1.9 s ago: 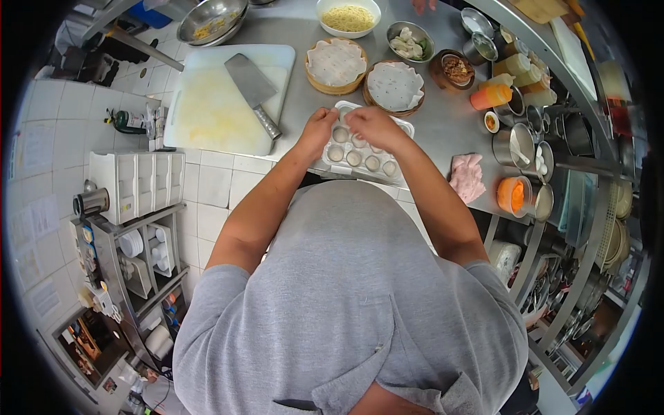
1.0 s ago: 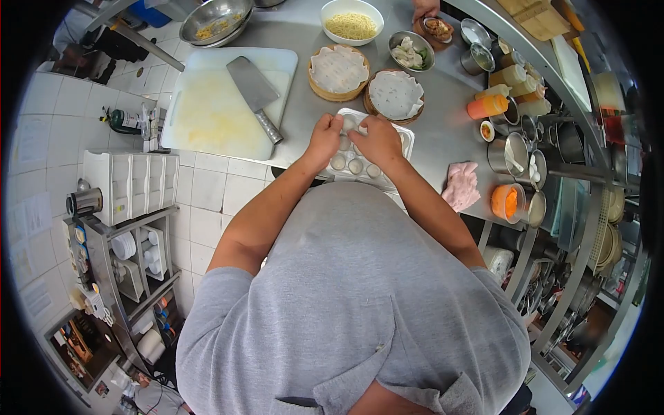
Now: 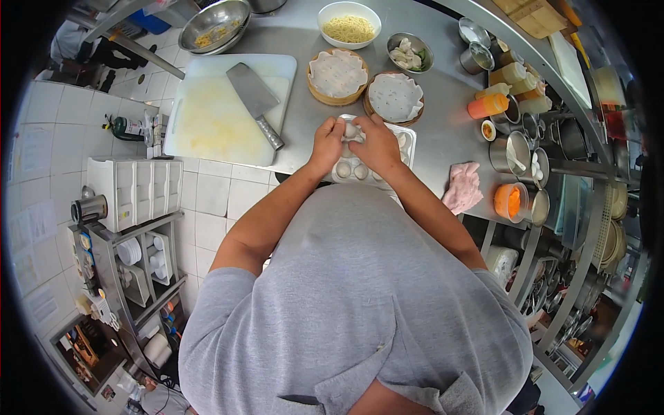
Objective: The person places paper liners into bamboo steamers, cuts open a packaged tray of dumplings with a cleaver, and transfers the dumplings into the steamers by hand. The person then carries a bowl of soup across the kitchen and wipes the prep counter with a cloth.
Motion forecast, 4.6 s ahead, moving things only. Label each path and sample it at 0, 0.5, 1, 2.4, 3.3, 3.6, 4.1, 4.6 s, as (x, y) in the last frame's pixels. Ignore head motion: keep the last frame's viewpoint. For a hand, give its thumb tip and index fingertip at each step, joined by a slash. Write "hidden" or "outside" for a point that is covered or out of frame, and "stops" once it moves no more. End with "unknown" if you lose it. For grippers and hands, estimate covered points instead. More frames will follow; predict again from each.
white dumpling: (343, 148) (343, 148) (343, 148) (348, 144) (346, 146) (361, 131) (394, 96) (392, 97)
left hand: (344, 119)/(344, 132) (337, 127)/(336, 132) (341, 136)/(336, 141) (342, 133)/(341, 140) (340, 131)/(341, 138) (336, 135)/(333, 141) (341, 127)/(333, 126) (332, 130)/(328, 142)
right hand: (354, 144)/(357, 124) (431, 145)/(435, 135) (511, 191)/(510, 195) (353, 159)/(353, 141) (349, 157)/(352, 140) (361, 139)/(368, 126) (390, 100)/(397, 88) (346, 157)/(349, 140)

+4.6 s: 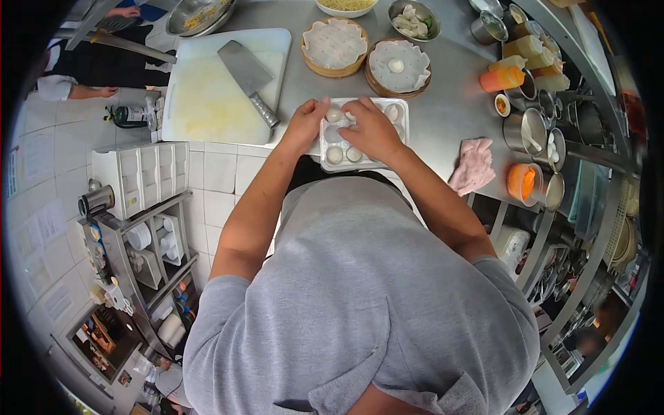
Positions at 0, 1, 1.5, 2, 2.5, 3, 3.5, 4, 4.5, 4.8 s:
white plastic dumpling tray: (364, 134) (352, 137) (351, 134) (357, 136) stops
white dumpling: (334, 115) (312, 116) (312, 115) (321, 120) (325, 122) (326, 121) (377, 99) (400, 72) (397, 77) (397, 82)
left hand: (329, 103)/(327, 116) (317, 97)/(317, 112) (317, 96)/(314, 110) (322, 98)/(321, 113) (325, 100)/(323, 114) (323, 100)/(322, 113) (318, 101)/(315, 112) stops
right hand: (346, 132)/(348, 114) (321, 124)/(332, 111) (319, 119)/(329, 106) (325, 126)/(334, 112) (326, 131)/(334, 112) (329, 129)/(331, 109) (386, 89)/(371, 86) (411, 62)/(397, 58) (405, 68)/(391, 62) (403, 72)/(389, 65)

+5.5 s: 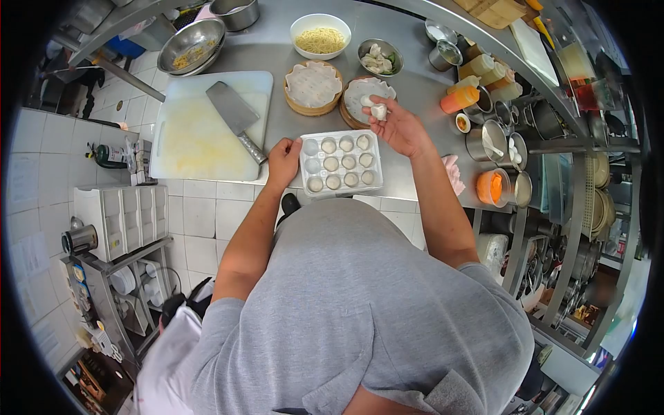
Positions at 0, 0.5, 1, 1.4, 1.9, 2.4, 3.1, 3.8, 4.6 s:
white dumpling: (315, 185) (315, 185) (315, 185) (314, 182) (312, 179) (313, 177) (311, 177) (316, 174) (382, 97)
left hand: (299, 139)/(299, 150) (300, 139)/(298, 150) (316, 137)/(309, 127) (315, 185)/(307, 185) (306, 173)/(304, 178) (306, 169)/(306, 175) (305, 168)/(303, 175) (304, 166)/(302, 173) (288, 164)/(287, 170)
right hand: (385, 99)/(372, 98) (371, 114)/(379, 105) (390, 112)/(394, 111) (329, 195)/(325, 179) (316, 194)/(314, 170) (317, 193)/(315, 170) (316, 193)/(314, 169) (315, 184)/(319, 170) (380, 106)/(379, 92)

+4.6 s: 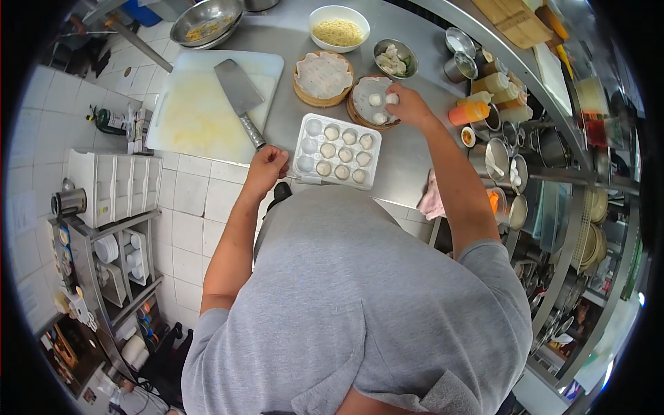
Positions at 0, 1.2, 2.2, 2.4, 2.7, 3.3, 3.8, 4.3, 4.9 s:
white plastic dumpling tray: (336, 151) (342, 160) (333, 153) (333, 153) (332, 155) (334, 150) (324, 155) (323, 164) (326, 154)
white dumpling: (328, 150) (333, 156) (363, 98) stops
white dumpling: (324, 168) (324, 168) (324, 168) (324, 168) (324, 168) (324, 168) (324, 168) (306, 155) (311, 146)
left hand: (286, 152)/(285, 158) (329, 143)/(332, 143) (305, 140)/(296, 140) (305, 141)/(295, 145) (304, 138)/(296, 136) (306, 166)/(294, 179) (295, 157)/(280, 159) (298, 142)/(294, 143) (303, 133)/(307, 138)
right hand: (388, 107)/(390, 93) (334, 170)/(336, 149) (370, 104)/(367, 94) (364, 107)/(356, 96) (364, 107)/(359, 96) (325, 151)/(313, 149) (313, 147)/(311, 141) (313, 155)/(312, 139) (314, 157)/(315, 135)

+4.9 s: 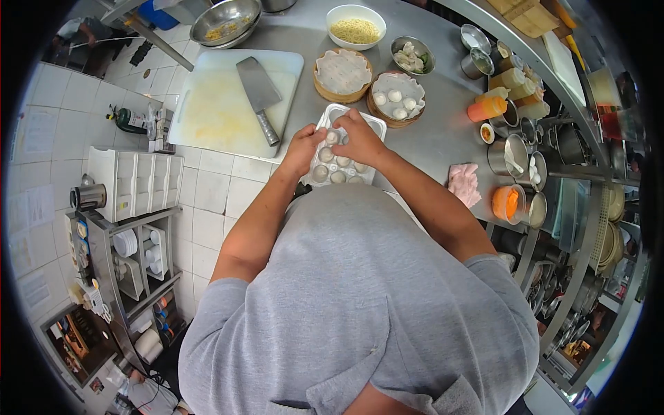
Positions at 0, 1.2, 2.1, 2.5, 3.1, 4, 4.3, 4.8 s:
white plastic dumpling tray: (347, 148) (346, 144) (345, 142) (352, 143) (356, 149) (355, 144) (355, 144) (362, 142)
white dumpling: (332, 137) (407, 82) stops
left hand: (324, 128)/(328, 133) (323, 128)/(314, 134) (332, 123)/(335, 114) (334, 109)/(321, 92) (338, 115)/(341, 120) (336, 109)/(337, 105) (337, 110)/(342, 107) (344, 108)/(345, 105)
right hand: (335, 151)/(336, 129) (407, 87)/(416, 82) (373, 147)/(378, 133) (375, 125)/(372, 114) (354, 143)/(353, 124) (351, 135)/(341, 117) (352, 137)/(341, 121) (358, 134)/(347, 112)

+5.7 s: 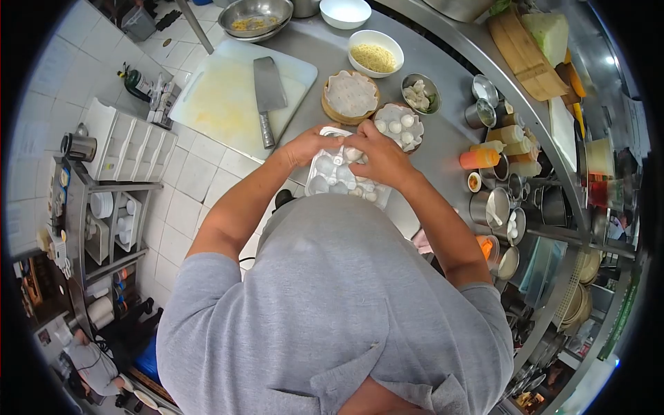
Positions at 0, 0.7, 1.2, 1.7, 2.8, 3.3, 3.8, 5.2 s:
white plastic dumpling tray: (351, 171) (348, 169) (348, 173) (336, 169) (335, 168) (335, 168) (335, 168) (326, 167)
dark bamboo steamer with paper liner: (397, 129) (397, 129) (397, 129) (397, 129) (397, 129) (397, 129) (396, 130) (454, 100)
white dumpling: (353, 154) (350, 151) (352, 160) (418, 127) (390, 112) stops
left hand: (344, 137)/(349, 133) (341, 138)/(345, 136) (339, 139)/(343, 138) (319, 141)/(310, 136) (292, 134)/(287, 120) (274, 128)/(268, 114) (300, 130)/(298, 117) (306, 154)/(302, 158)
right hand: (356, 166)/(346, 145) (350, 163)/(354, 151) (350, 166)/(354, 152) (416, 114)/(410, 116) (431, 134)/(438, 133) (423, 157)/(424, 162) (412, 150)/(407, 151) (439, 120)/(435, 122)

